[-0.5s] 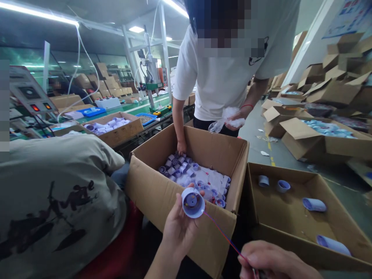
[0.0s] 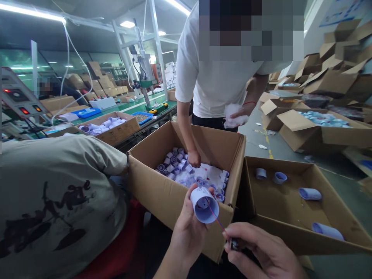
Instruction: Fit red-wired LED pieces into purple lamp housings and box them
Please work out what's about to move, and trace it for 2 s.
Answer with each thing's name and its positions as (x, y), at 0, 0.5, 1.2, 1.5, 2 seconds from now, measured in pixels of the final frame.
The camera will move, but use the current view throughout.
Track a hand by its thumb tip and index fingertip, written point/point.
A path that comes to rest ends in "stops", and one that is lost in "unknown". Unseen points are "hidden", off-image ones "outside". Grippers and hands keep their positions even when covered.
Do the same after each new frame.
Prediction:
purple lamp housing: (205, 205) (206, 205) (214, 208) (214, 214) (230, 226)
red-wired LED piece: hidden (236, 245) (217, 214) (213, 219) (230, 233)
left hand: (189, 198)/(195, 186) (191, 201)/(195, 188) (203, 203)/(207, 190) (218, 217)/(209, 190) (233, 231)/(229, 200)

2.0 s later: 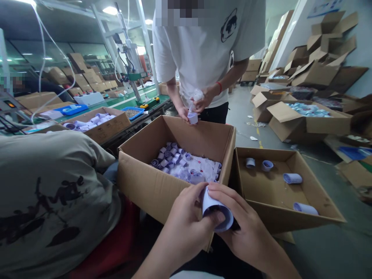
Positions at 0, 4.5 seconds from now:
purple lamp housing: (217, 209) (263, 197)
left hand: (220, 213)/(216, 187) (183, 153)/(180, 155)
right hand: (214, 213)/(207, 193) (205, 179)/(203, 172)

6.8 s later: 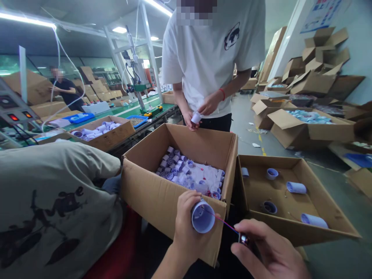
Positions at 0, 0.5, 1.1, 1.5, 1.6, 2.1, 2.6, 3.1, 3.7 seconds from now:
purple lamp housing: (203, 216) (214, 219) (219, 224) (217, 220) (216, 217) (228, 218) (235, 215) stops
red-wired LED piece: (235, 224) (226, 226) (221, 222) (220, 217) (217, 213) (229, 219) hidden hidden hidden
left hand: (213, 214)/(201, 200) (221, 225)/(211, 203) (218, 222)/(219, 208) (223, 223)/(216, 204) (229, 230)/(217, 200) (227, 221)/(221, 196) (234, 218)/(231, 201) (234, 218)/(233, 198) (230, 221)/(226, 209)

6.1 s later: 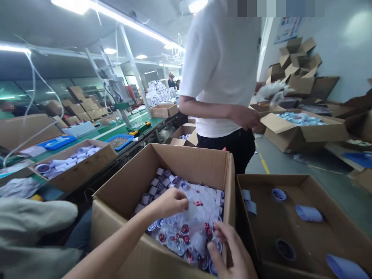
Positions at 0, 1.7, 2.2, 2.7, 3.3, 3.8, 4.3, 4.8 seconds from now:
purple lamp housing: hidden (155, 266) (164, 269) outside outside outside outside outside
left hand: (186, 204)/(184, 212) (160, 265)/(155, 265) (170, 277)/(157, 246) outside outside outside outside outside
right hand: (211, 243)/(212, 221) outside/(238, 274) unknown

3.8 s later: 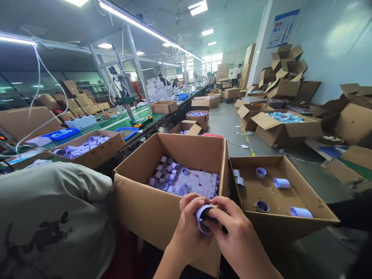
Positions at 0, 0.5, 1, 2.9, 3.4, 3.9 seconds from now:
purple lamp housing: (205, 219) (206, 214) (215, 214) (226, 227) (222, 228) (218, 228)
red-wired LED piece: (208, 218) (204, 212) (215, 213) hidden hidden hidden
left hand: (210, 221)/(204, 204) (216, 224)/(197, 201) (216, 219)/(199, 192) (229, 239)/(218, 210) unknown
right hand: (214, 216)/(203, 217) (206, 241)/(207, 199) (220, 221)/(214, 203) (230, 234)/(221, 221) unknown

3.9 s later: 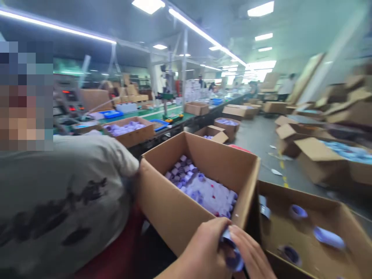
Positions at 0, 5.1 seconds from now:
purple lamp housing: (232, 248) (275, 193)
left hand: (230, 252)/(239, 241) (254, 242)/(237, 202)

